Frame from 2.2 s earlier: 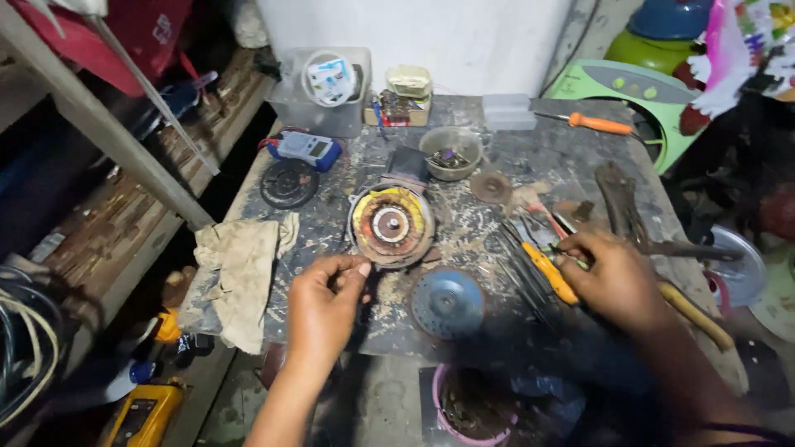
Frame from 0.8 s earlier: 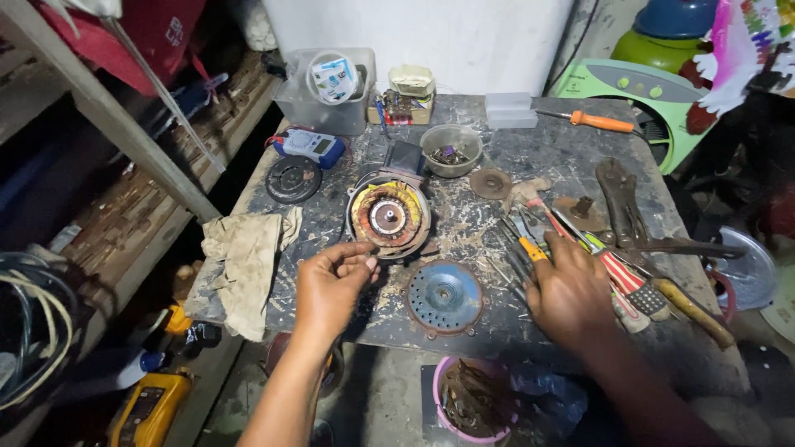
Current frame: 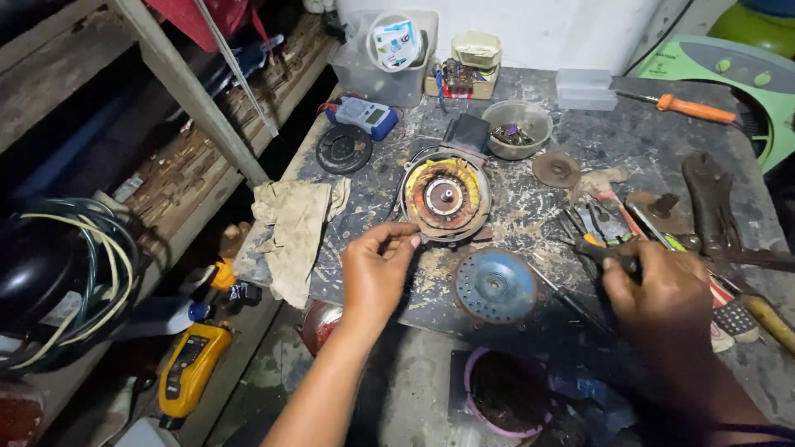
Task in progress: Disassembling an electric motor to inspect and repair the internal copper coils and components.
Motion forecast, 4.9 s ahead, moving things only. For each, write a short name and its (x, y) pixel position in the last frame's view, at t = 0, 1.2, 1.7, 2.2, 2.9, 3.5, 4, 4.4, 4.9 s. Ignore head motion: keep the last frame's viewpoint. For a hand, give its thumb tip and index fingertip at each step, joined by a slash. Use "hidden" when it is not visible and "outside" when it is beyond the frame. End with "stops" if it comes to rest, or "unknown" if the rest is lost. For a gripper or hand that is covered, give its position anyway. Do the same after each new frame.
black-handled screwdriver: (606, 255) (467, 225) (445, 228) (435, 229) (441, 230) (439, 236) hidden hidden hidden
left hand: (414, 242)/(417, 233) (417, 243)/(416, 195) (420, 245)/(424, 197) (418, 248)/(421, 202) (417, 249)/(419, 203) (417, 249)/(420, 203) (415, 250)/(416, 205) (420, 254)/(416, 208) (422, 251)/(422, 217)
right hand: (614, 267)/(626, 258) (483, 227)/(479, 209) (478, 256)/(440, 227) (440, 248)/(436, 230) (446, 242)/(458, 230) (439, 249)/(454, 238) (423, 243)/(437, 236) (439, 226)/(445, 226) (445, 235)/(456, 238)

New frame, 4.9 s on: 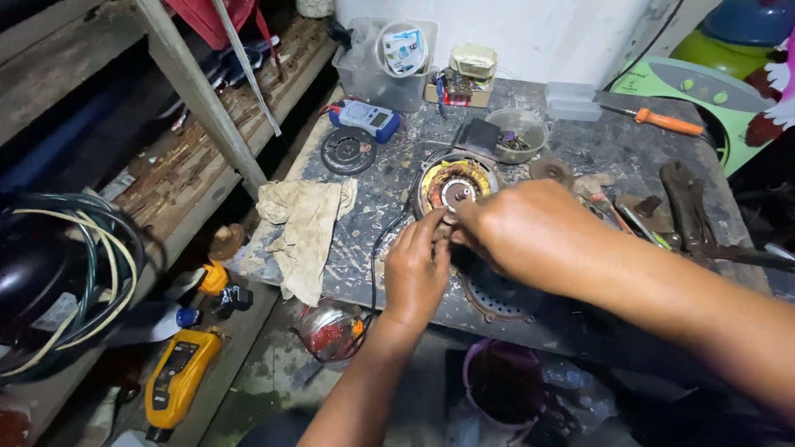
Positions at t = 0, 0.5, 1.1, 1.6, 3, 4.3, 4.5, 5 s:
left hand: (441, 243)/(445, 209) (443, 248)/(442, 231) (446, 242)/(445, 236) (442, 245)/(444, 241) (444, 245)/(439, 230) (438, 239)/(439, 230) (432, 241)/(433, 231) (440, 250)/(437, 241)
right hand: (476, 222)/(483, 227) (469, 217)/(473, 224) (457, 219)/(459, 220) (476, 215)/(479, 218) (473, 223)/(469, 204) (467, 200)/(453, 166) (445, 197)/(425, 168) (462, 227)/(455, 208)

